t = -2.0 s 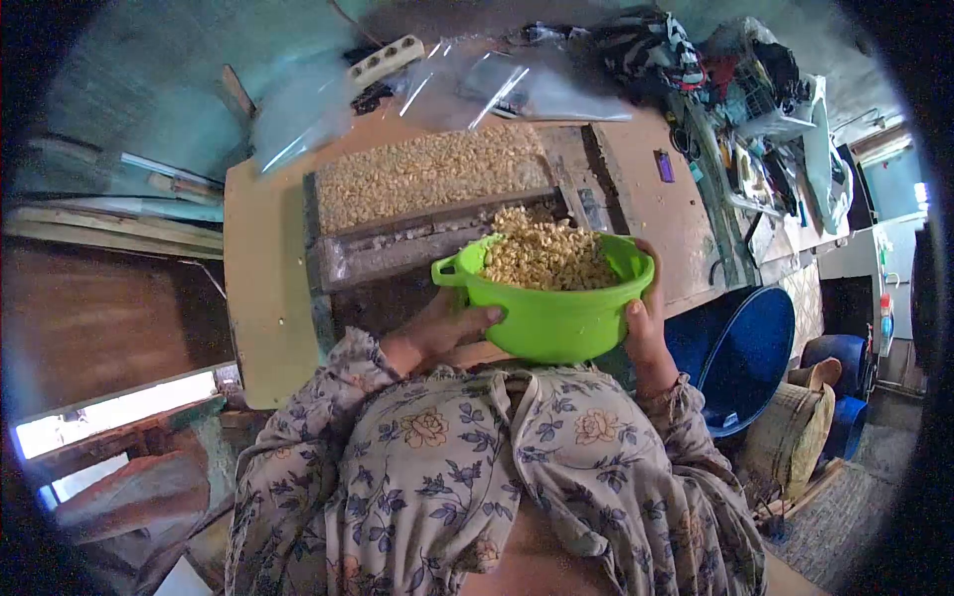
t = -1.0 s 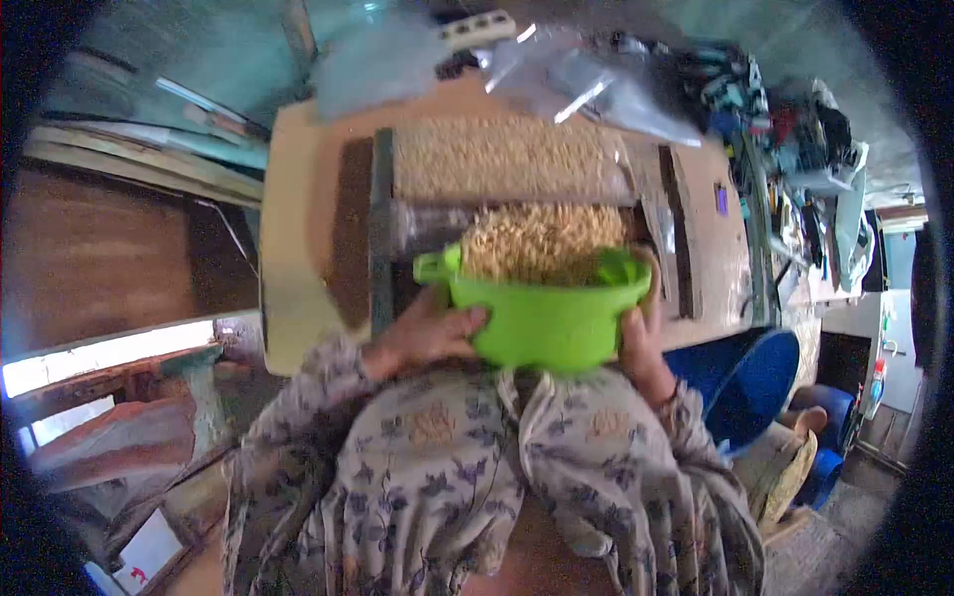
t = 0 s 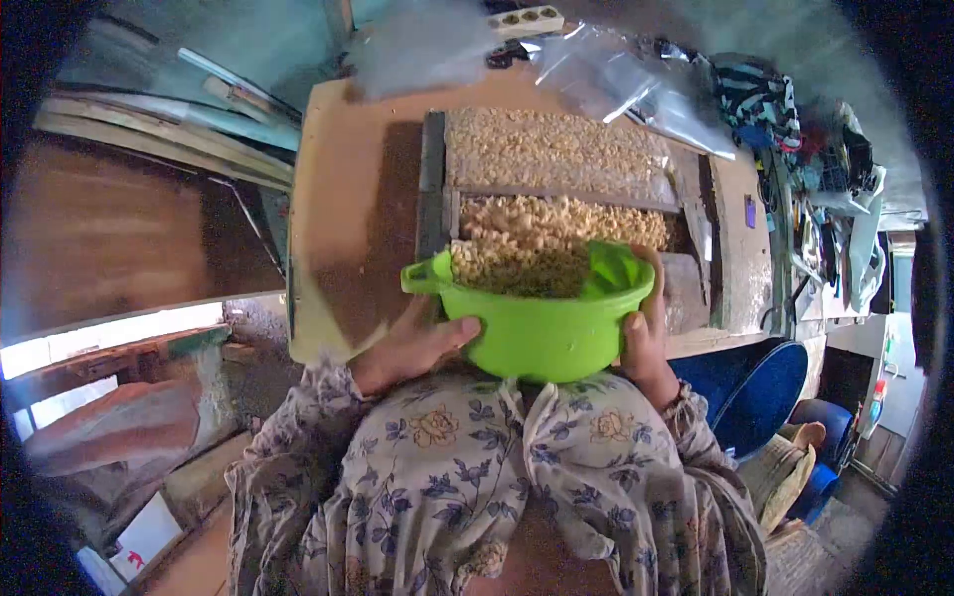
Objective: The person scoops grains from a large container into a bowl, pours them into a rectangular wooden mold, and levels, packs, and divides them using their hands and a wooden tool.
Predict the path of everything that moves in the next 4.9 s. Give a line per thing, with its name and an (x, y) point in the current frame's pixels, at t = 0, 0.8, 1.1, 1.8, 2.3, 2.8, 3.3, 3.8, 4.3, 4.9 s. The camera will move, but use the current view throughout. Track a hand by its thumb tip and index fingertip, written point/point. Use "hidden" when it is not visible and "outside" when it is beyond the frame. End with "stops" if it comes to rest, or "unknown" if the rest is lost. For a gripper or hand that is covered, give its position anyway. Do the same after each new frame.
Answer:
green plastic bowl: (540, 308) (662, 304) (691, 293) (635, 209) (544, 216) (381, 173) (326, 226) (325, 201) stops
left hand: (483, 322)/(478, 284) (633, 314)/(627, 298) (612, 235)/(620, 245) (609, 260)/(582, 191) (529, 270)/(484, 225) (367, 231)/(327, 204) (310, 271)/(310, 257) (309, 278)/(316, 265) (443, 278)/(425, 258) (440, 268)/(434, 263)
right hand: (635, 315)/(639, 245) (735, 325)/(727, 271) (744, 356)/(766, 278) (638, 212)/(623, 201) (528, 178)/(505, 197) (520, 68)/(496, 84) (483, 196)/(477, 186) (476, 237)/(461, 226) (497, 211)/(486, 195) (473, 233)/(467, 217)

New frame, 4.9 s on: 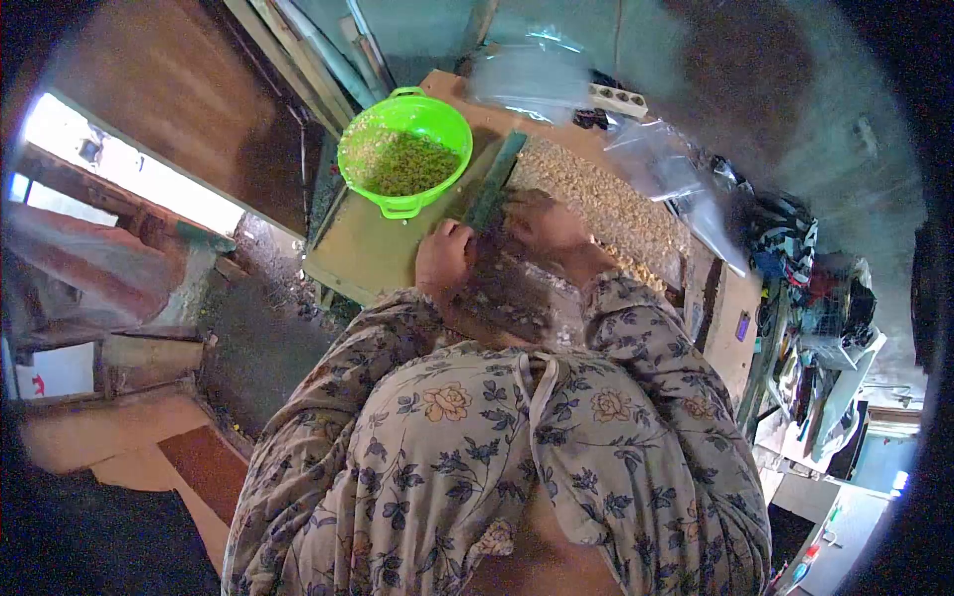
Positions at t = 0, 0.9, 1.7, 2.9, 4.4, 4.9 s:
left hand: (471, 241)/(469, 236) (519, 261)/(524, 242) (510, 256)/(514, 252) (513, 255)/(518, 253) (586, 301)/(589, 297) (650, 323)/(649, 318)
right hand: (512, 224)/(511, 212) (558, 214)/(545, 203) (574, 261)/(574, 241) (670, 270)/(667, 261) (656, 262)/(643, 243) (676, 286)/(667, 278)

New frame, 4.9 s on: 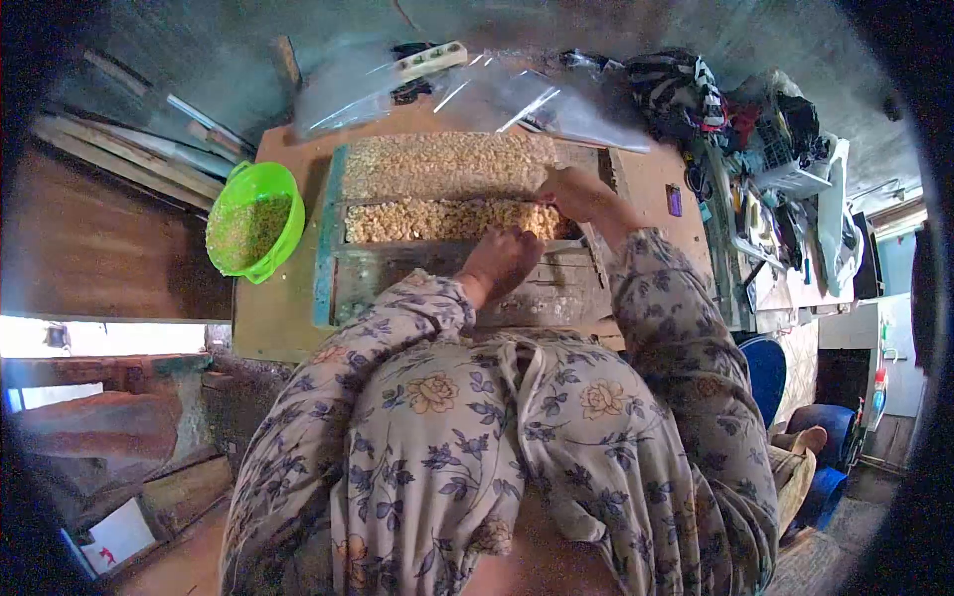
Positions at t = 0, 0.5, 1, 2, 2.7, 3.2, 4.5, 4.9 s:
long flat knife-like tool: (598, 262) (591, 209) (604, 234) (604, 232) hidden hidden hidden hidden
left hand: (530, 252)/(530, 247) (553, 263)/(547, 261) (561, 260)/(559, 253) (529, 267)/(541, 261) (378, 248)/(349, 207) (363, 249)/(333, 211) stops
right hand: (556, 199)/(545, 196) (594, 255)/(585, 244) (595, 259)/(600, 236) (584, 255)/(598, 241) (507, 236)/(489, 217) (503, 241)/(483, 224) (558, 233)/(542, 215) (546, 212)/(527, 202)

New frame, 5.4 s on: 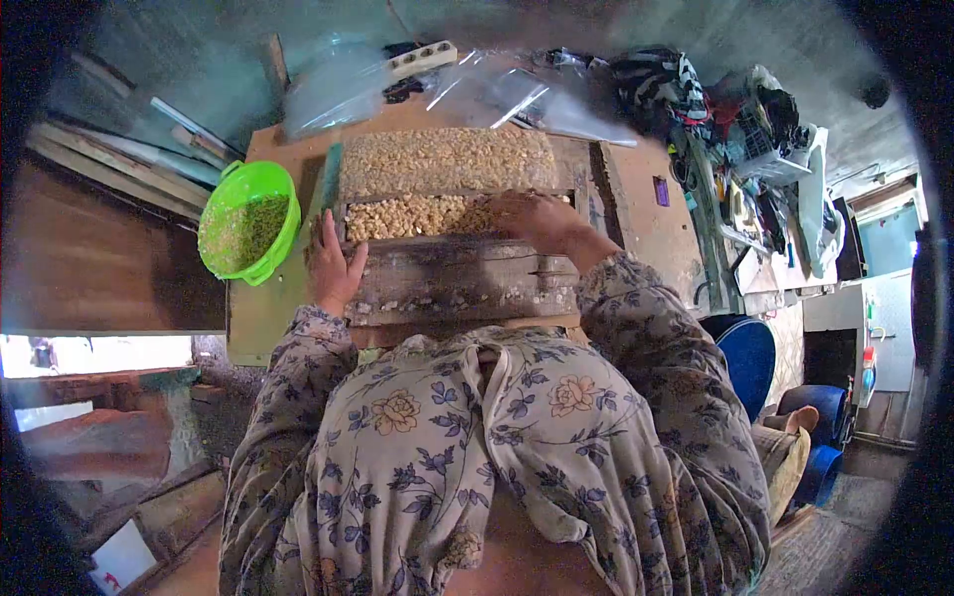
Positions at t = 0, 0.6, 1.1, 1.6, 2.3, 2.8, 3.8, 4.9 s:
green plastic bowl: (249, 221) (249, 221) (249, 221) (249, 221) (249, 221) (283, 144) (506, 193) (445, 210)
left hand: (364, 245)/(327, 210) (366, 247)/(324, 212) (360, 249)/(320, 214) (362, 252)/(322, 221) (256, 282)/(267, 278) (274, 221)/(279, 209) (467, 244)/(467, 237) (412, 274)/(413, 247)
right hand: (523, 225)/(505, 217) (560, 219)/(550, 205) (455, 190)/(450, 186) (365, 233)/(361, 226) (369, 200)/(364, 197) (400, 162)/(389, 135) (512, 167)/(483, 160) (608, 175)/(598, 180)

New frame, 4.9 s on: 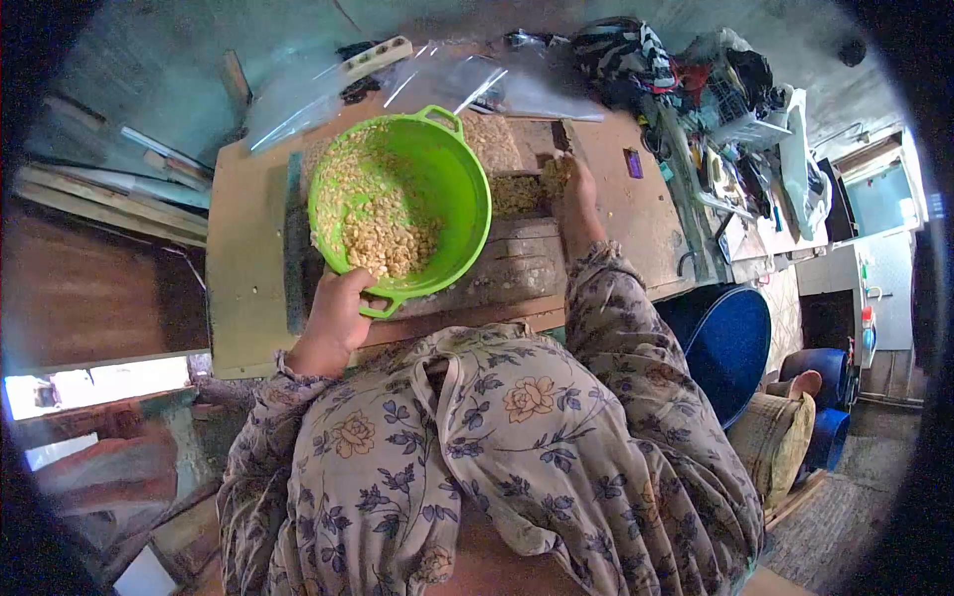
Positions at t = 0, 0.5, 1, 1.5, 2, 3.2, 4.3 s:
green plastic bowl: (400, 207) (401, 209) (411, 206) (400, 214) (401, 217) (406, 214) (296, 95)
long flat knife-like tool: (574, 230) (574, 230) (574, 230) hidden hidden hidden (571, 208)
left hand: (370, 275)/(371, 247) (371, 276)/(376, 253) (375, 273)/(382, 258) (371, 283)/(379, 277) (384, 292)/(386, 280) (372, 277)/(382, 262) (287, 112)/(291, 108)
right hand: (570, 152)/(560, 158) (561, 152)/(551, 158) (401, 233)/(397, 217) (541, 189)/(541, 184) (538, 177)/(538, 171) (528, 202)/(523, 199) (574, 255)/(580, 245)

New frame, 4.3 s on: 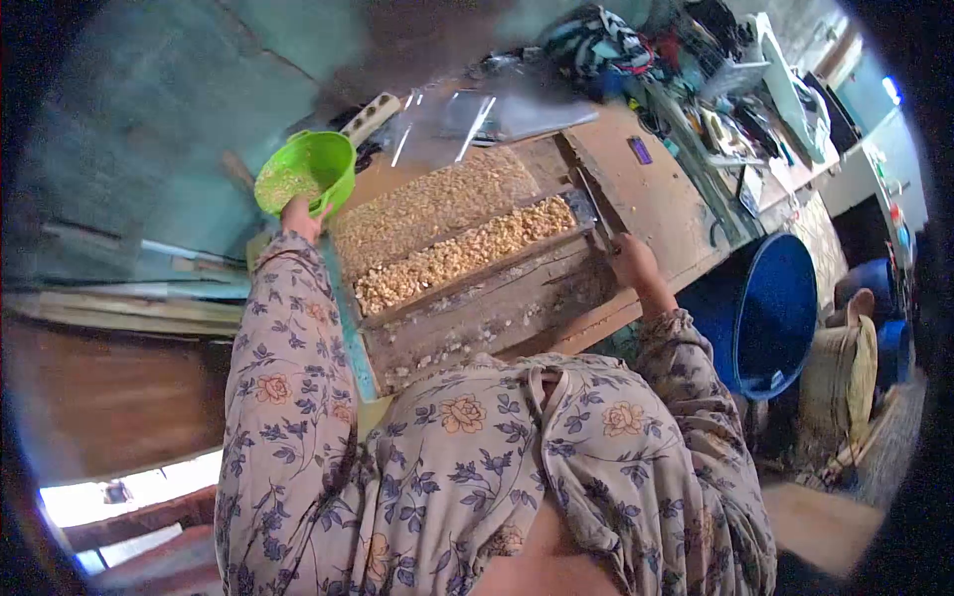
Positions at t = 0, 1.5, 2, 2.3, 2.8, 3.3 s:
long flat knife-like tool: (596, 213) (460, 294) (421, 301) (426, 307) (412, 311) (442, 301)
left hand: (303, 194)/(306, 189) (383, 319)/(336, 290) stops
right hand: (611, 257)/(614, 246) (471, 343)/(473, 342) (429, 339)/(434, 339) (436, 357)/(442, 353) (422, 355)/(427, 354) (450, 351)/(454, 347)

